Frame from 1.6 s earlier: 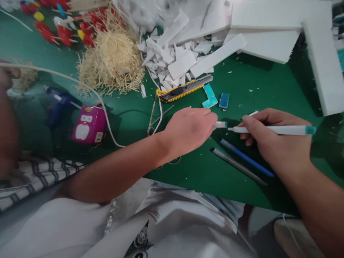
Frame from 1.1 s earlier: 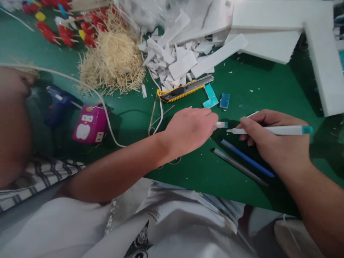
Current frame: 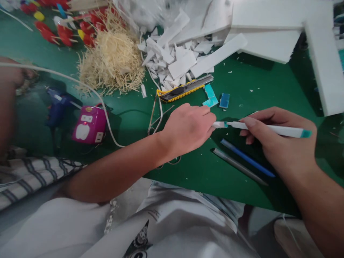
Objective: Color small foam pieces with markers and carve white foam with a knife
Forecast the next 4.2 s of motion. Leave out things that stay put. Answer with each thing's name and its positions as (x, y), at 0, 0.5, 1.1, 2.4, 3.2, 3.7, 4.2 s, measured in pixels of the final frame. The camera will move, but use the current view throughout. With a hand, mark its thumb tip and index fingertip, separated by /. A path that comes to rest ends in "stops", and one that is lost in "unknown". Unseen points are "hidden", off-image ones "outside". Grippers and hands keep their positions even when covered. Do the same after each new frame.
white marker with teal end: (270, 130) (267, 130) (267, 131) (265, 131) (261, 130) (260, 130) (262, 128)
right hand: (239, 119)/(243, 124) (242, 119)/(240, 127) (240, 117)/(239, 126) (237, 118)/(235, 126) (237, 119)/(235, 128) (235, 118)/(234, 127) (234, 120)/(233, 122)

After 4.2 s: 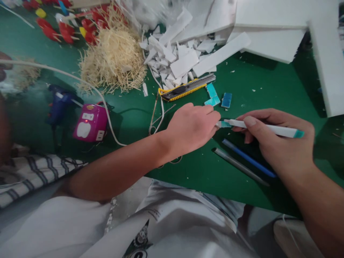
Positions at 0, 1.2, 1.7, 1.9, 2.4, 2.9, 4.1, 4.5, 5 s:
white marker with teal end: (266, 128) (264, 129) (287, 127) (288, 127) (269, 128) (261, 129) (264, 130) (270, 129) (266, 128)
left hand: (213, 124)/(208, 124) (212, 123)/(207, 126) (222, 128)/(206, 121) (217, 127)/(206, 121) (208, 123)/(207, 122) stops
right hand: (237, 119)/(236, 122) (241, 120)/(238, 127) (259, 114)/(251, 118) (260, 113)/(253, 118) (243, 117)/(242, 121) (235, 119)/(234, 124) (238, 118)/(237, 124) (243, 117)/(241, 125) (241, 117)/(239, 123)

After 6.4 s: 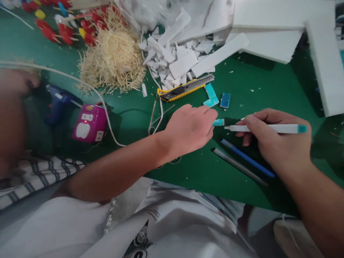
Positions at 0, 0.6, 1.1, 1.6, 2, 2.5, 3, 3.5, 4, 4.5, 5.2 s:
white marker with teal end: (267, 128) (268, 128) (267, 127) (272, 130) (271, 129) (264, 127) (262, 126) (262, 128) (260, 126) (263, 129) (263, 128)
left hand: (208, 123)/(205, 124) (207, 123)/(206, 124) (207, 123)/(206, 124) (210, 128)/(217, 113) (213, 131)/(211, 121) (217, 133)/(210, 121) (214, 130)/(209, 122) stops

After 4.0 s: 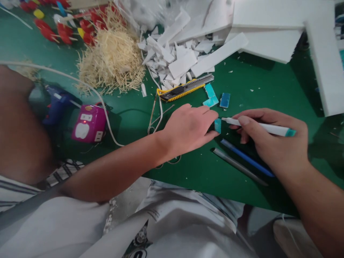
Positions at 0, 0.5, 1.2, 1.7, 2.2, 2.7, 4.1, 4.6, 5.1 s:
right hand: (236, 116)/(233, 122) (237, 116)/(235, 122) (237, 116)/(234, 122) (237, 117)/(234, 121) (235, 117)/(233, 124) (240, 115)/(236, 121) (232, 118)/(230, 125) (232, 117)/(230, 121) (229, 118)/(228, 124)

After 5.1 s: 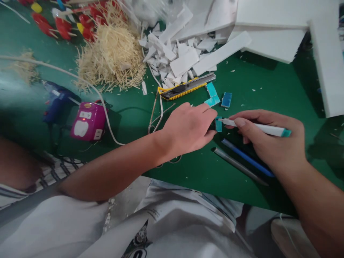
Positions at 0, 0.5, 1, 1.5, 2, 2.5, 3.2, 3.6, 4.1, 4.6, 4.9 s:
white marker with teal end: (256, 127) (256, 125) (259, 130) (263, 130) (265, 128) (267, 130) (264, 131) (264, 131) (264, 132) (263, 135) (262, 135)
right hand: (231, 118)/(230, 124) (232, 119)/(231, 121) (235, 119)/(232, 127) (238, 118)/(234, 125) (240, 117)/(235, 123) (241, 118)/(236, 127) (239, 119)/(234, 127) (239, 119)/(234, 127) (237, 118)/(233, 127) (236, 123)/(233, 131) (235, 123)/(232, 130)

